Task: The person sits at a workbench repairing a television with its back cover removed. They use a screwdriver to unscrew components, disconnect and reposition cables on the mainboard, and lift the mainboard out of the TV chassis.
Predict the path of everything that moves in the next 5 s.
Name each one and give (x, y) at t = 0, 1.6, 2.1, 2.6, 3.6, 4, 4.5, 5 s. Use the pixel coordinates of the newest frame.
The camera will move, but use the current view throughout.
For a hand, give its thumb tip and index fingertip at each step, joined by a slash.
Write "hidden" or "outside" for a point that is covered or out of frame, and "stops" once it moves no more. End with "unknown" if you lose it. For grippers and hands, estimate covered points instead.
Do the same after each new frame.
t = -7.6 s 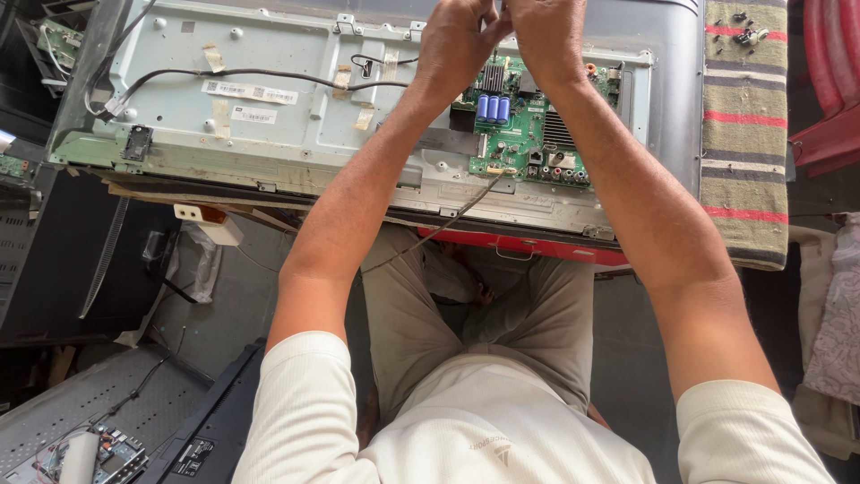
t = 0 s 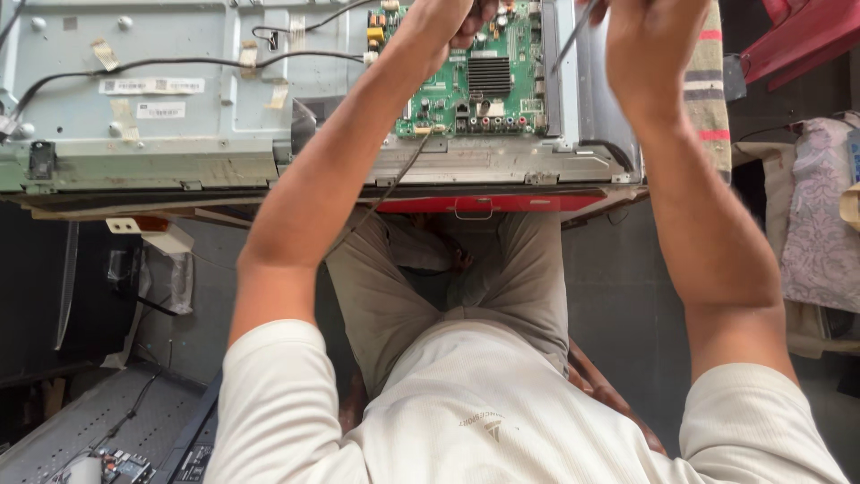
orange-handled screwdriver: (575, 32) hidden hidden (576, 59) (606, 52) (619, 51) (617, 45) (591, 50)
left hand: outside/(498, 15) (544, 118)/(536, 113) (555, 88)/(555, 71) (571, 102)/(545, 107) (564, 113)/(549, 110) (574, 113)/(551, 112) (565, 112)/(552, 109) (562, 108)/(543, 105)

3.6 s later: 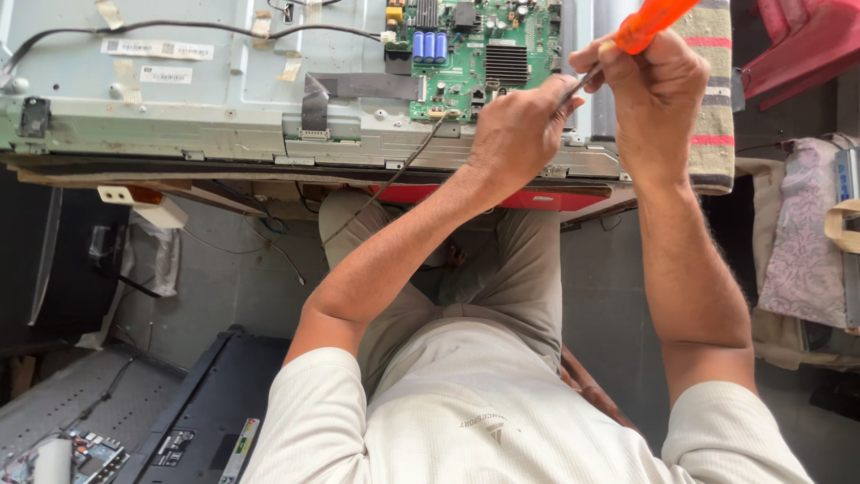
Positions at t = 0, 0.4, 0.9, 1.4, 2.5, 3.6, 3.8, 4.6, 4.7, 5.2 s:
orange-handled screwdriver: (628, 39) (641, 39) (640, 32) (614, 37) (611, 28) (615, 25) (619, 21) (687, 51) (669, 56) (668, 50)
left hand: (577, 102)/(562, 99) (587, 103)/(564, 102) (578, 102)/(565, 99) (576, 98)/(556, 94) (536, 118)/(542, 109) (528, 119)/(541, 103) (537, 117)/(539, 105) outside/(368, 12) outside/(347, 14) (372, 38)/(368, 20)
right hand: (608, 46)/(604, 47) (614, 47)/(612, 51) (615, 54)/(608, 53) (587, 49)/(595, 47) (586, 56)/(582, 56) (588, 58)/(591, 55) (595, 52)/(590, 52) (685, 82)/(689, 88) (673, 86)/(680, 92) (594, 92)/(622, 59)

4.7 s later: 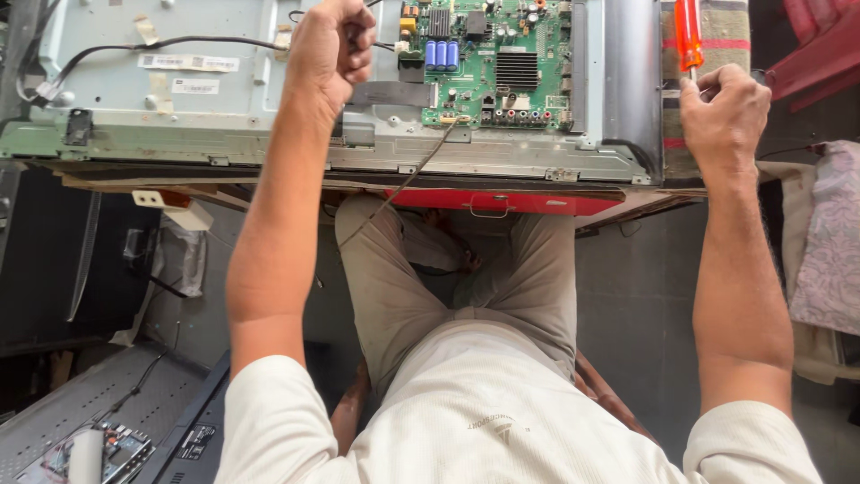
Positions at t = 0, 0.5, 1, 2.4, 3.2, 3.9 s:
left hand: (358, 7)/(364, 25) (388, 48)/(385, 30) (387, 43)/(386, 39) (393, 20)/(383, 16) (397, 23)/(393, 39) (400, 26)/(395, 46)
right hand: (694, 88)/(702, 95) (609, 96)/(638, 62) (560, 126)/(577, 78) (545, 70)/(557, 50) outside outside

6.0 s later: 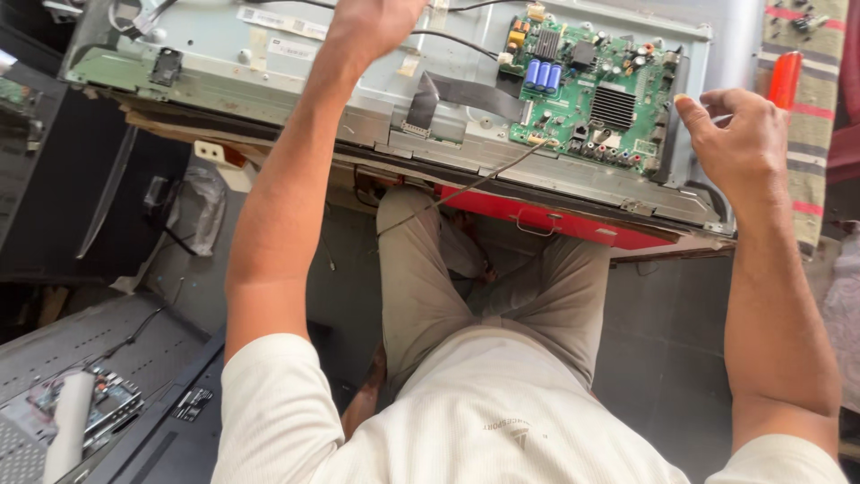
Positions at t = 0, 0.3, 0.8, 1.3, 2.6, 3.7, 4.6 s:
dark flat ribbon cable: (457, 90) (462, 94) (460, 92) (434, 83) (418, 95) (414, 71) (413, 71)
left hand: outside/(411, 4) (443, 88)/(437, 70) (444, 77)/(436, 68) (422, 45)/(419, 48) (428, 75)/(402, 93) (403, 74)/(411, 61) (422, 75)/(412, 71)
right hand: (682, 103)/(705, 103) (656, 106)/(679, 100) (663, 114)/(677, 107) (456, 77)/(469, 69) (421, 66)/(446, 78) (436, 73)/(438, 73) (442, 73)/(443, 73)

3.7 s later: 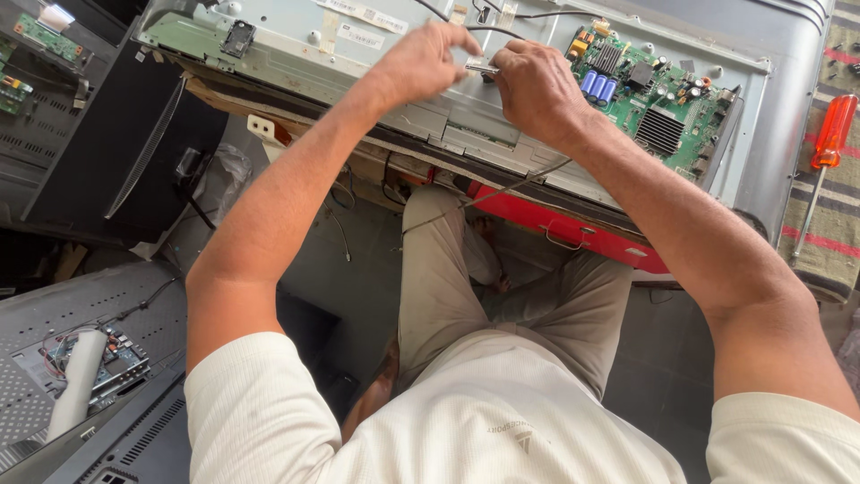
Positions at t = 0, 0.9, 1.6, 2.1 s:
dark flat ribbon cable: (484, 71) (479, 72) (529, 40) (512, 88)
left hand: (468, 74)/(476, 62) (489, 76)/(480, 72) (506, 29)/(507, 27) (521, 21)/(512, 22)
right hand: (501, 77)/(502, 77) (508, 77)/(510, 77) (538, 57)/(550, 32) (728, 144)/(760, 149)

